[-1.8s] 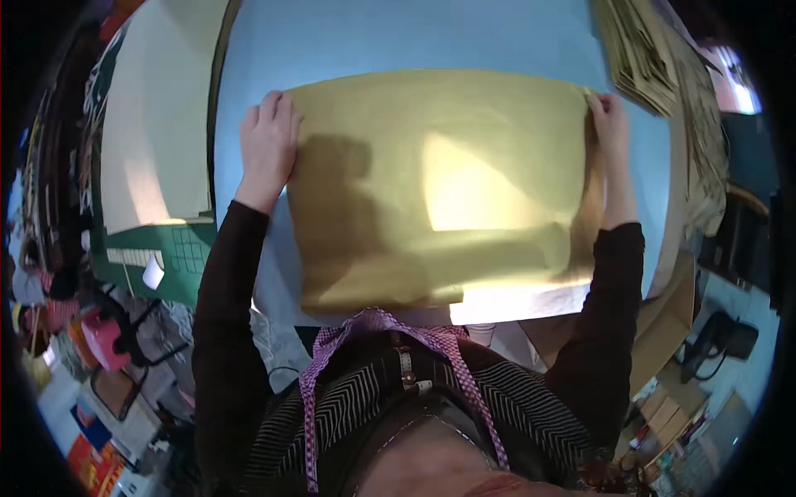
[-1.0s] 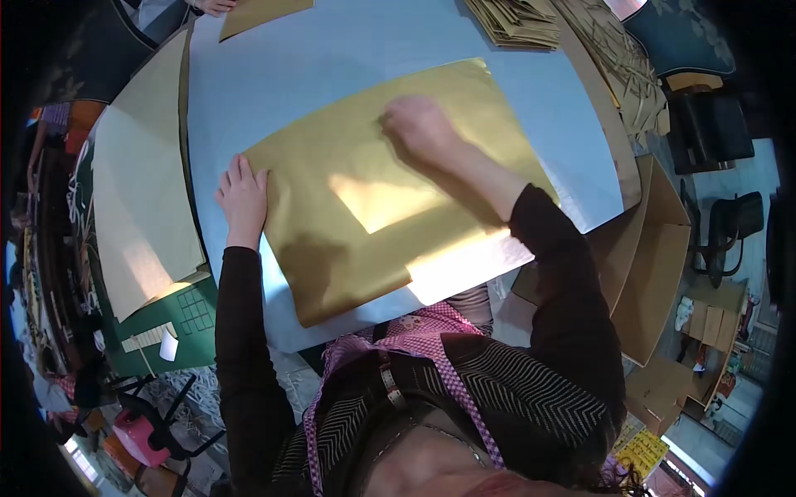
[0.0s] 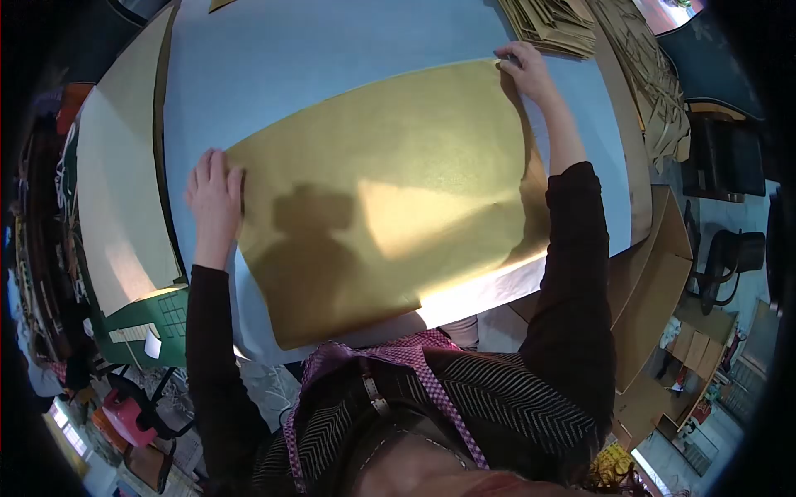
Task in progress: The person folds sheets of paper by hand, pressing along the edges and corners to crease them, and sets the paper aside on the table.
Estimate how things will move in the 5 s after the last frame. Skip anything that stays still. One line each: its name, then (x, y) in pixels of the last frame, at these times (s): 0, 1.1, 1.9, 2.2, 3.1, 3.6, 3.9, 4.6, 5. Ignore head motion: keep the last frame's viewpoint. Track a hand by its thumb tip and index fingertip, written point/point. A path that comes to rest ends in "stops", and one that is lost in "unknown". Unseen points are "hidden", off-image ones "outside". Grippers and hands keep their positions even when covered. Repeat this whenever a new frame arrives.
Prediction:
golden-brown paper sheet: (396, 201) (398, 186) (375, 197) (374, 195) (389, 193) (391, 207) (395, 209) (392, 220) (377, 201)
left hand: (235, 170)/(220, 150) (444, 68)/(448, 64) (444, 90)/(443, 83) (387, 134)/(368, 98) (252, 179)/(228, 154) (251, 177)/(228, 153) (253, 175)/(231, 151) (253, 172)/(231, 148) (250, 175)/(223, 153)
right hand: (503, 62)/(500, 50) (497, 56)/(503, 54) (461, 106)/(458, 75) (461, 105)/(457, 75) (292, 222)/(276, 187) (509, 80)/(513, 67) (285, 258)/(279, 208) (543, 215)/(555, 183) (408, 164)/(408, 121)

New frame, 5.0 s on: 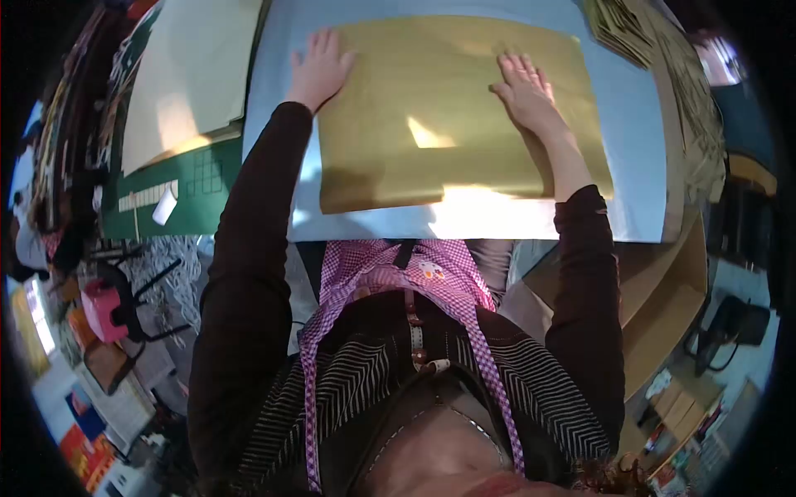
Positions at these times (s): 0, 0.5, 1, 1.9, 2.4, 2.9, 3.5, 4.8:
golden-brown paper sheet: (458, 109) (446, 108) (428, 112) (460, 123) (491, 125) (501, 124) (481, 109) (442, 104)
left hand: (349, 54)/(330, 30) (521, 171)/(495, 119) (489, 221)/(479, 173) (380, 238)/(351, 196) (374, 239)/(351, 197) (373, 237)/(350, 194) (373, 240)/(346, 195) (298, 86)/(300, 87)

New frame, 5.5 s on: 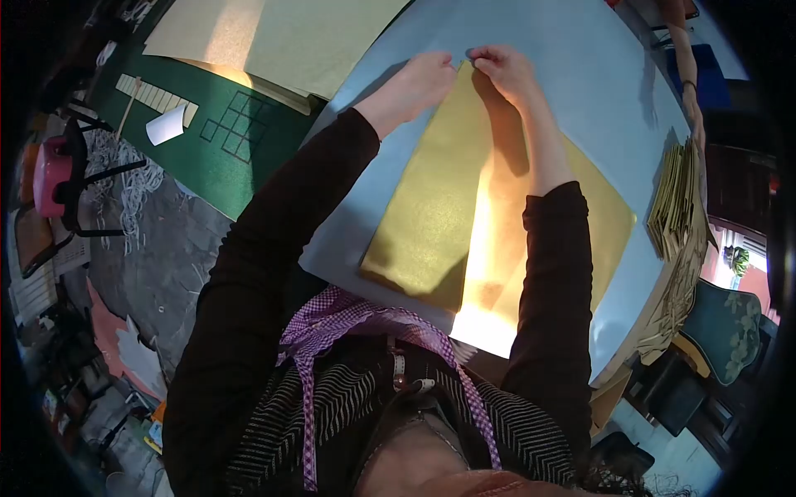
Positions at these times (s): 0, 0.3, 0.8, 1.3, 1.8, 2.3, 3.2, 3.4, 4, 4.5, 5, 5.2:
left hand: (454, 76)/(446, 68) (445, 67)/(448, 69) (450, 71)/(449, 60) (443, 80)/(450, 68) stops
right hand: (477, 61)/(472, 55) (470, 63)/(467, 59) (469, 67)/(468, 60) (469, 69)/(470, 62) (469, 68)/(468, 60) (470, 68)/(467, 63) (470, 71)/(468, 69) (466, 71)/(465, 67) (460, 68)/(465, 65) (465, 65)/(470, 55) stops

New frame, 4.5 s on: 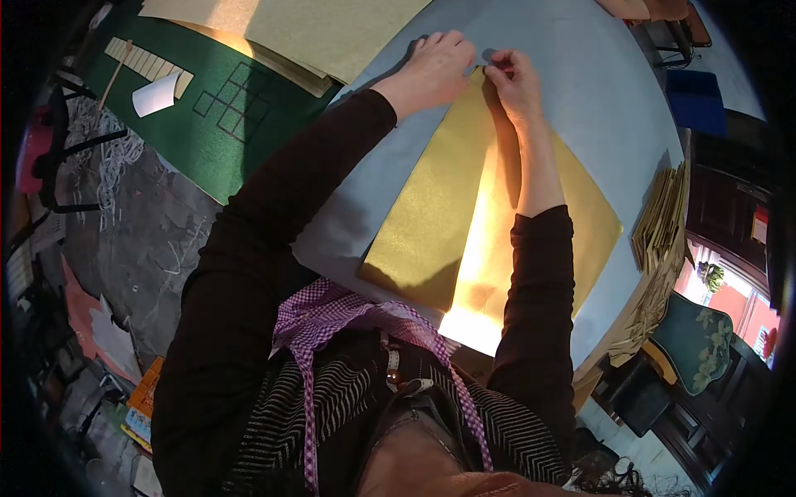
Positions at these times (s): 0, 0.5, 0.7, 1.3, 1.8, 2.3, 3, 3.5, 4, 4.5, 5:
golden-brown paper sheet: (494, 212) (494, 213) (495, 213) (495, 213) (494, 212) (495, 211) (497, 210) (498, 233) (497, 256) (506, 251) (522, 249)
left hand: (459, 75)/(467, 60) (462, 77)/(471, 69) (462, 76)/(473, 68) (460, 77)/(471, 67) (457, 70)/(476, 60) (469, 88)/(471, 73) (470, 89)/(474, 69) unknown

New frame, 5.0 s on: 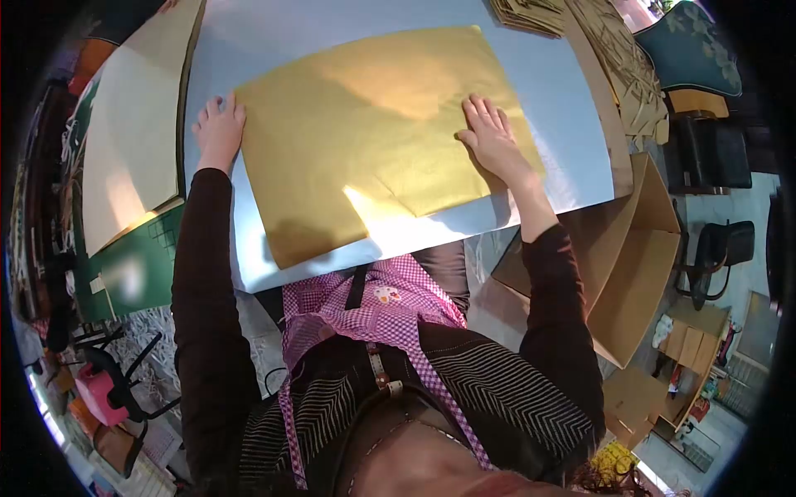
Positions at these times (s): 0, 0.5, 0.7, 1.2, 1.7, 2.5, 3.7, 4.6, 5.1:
golden-brown paper sheet: (388, 134) (379, 144) (377, 142) (367, 148) (359, 141) (379, 134) (357, 141) (371, 146) (372, 148)
left hand: (240, 109)/(231, 95) (478, 196)/(450, 149) (482, 239)/(467, 189) (378, 275)/(343, 235) (323, 285)/(278, 255) (318, 280)/(283, 251) (318, 255)/(306, 233) (296, 268)/(292, 265) (283, 256)/(281, 253)
right hand: (463, 131)/(468, 101) (458, 110)/(462, 83) (460, 107)/(463, 81) (464, 107)/(466, 81) (390, 153)/(380, 120) (486, 50)/(490, 40) (341, 247)/(327, 221) (476, 201)/(483, 169) (421, 218)/(414, 191)

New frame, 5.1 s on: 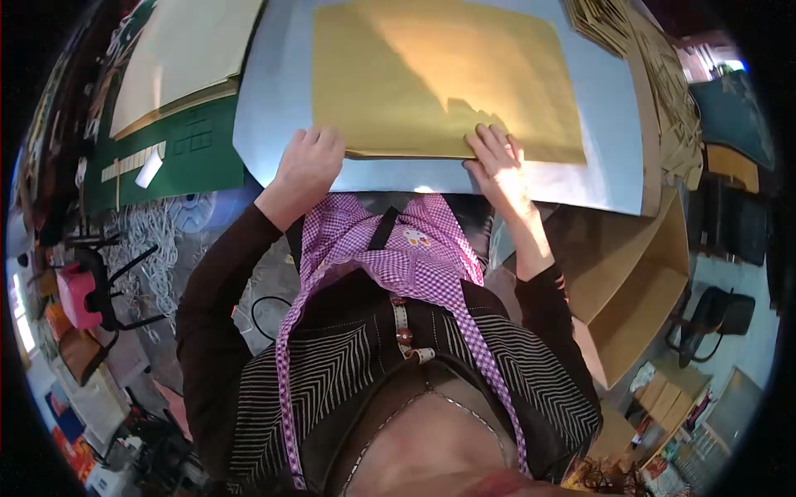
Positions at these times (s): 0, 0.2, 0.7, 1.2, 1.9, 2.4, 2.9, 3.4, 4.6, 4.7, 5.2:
golden-brown paper sheet: (448, 81) (436, 78) (419, 103) (448, 97) (450, 88) (442, 68) (455, 101) (463, 128) (438, 138) (436, 121) (429, 99)
left hand: (330, 155)/(330, 152) (332, 152)/(334, 145) (307, 128)/(323, 109) (334, 172)/(345, 162) (334, 180)/(350, 169) (334, 182)/(353, 162) (341, 180)/(353, 168) (338, 177)/(350, 167) (292, 160)/(297, 149) (301, 123)/(302, 120) (326, 47)/(355, 54)
right hand: (471, 164)/(472, 135) (453, 152)/(438, 129) (477, 167)/(453, 154) (525, 132)/(519, 109) (476, 134)/(457, 101) (397, 4)/outside (418, 79)/(410, 48) (554, 96)/(556, 75) (533, 195)/(530, 191) (536, 187)/(533, 185) (530, 143)/(526, 151)

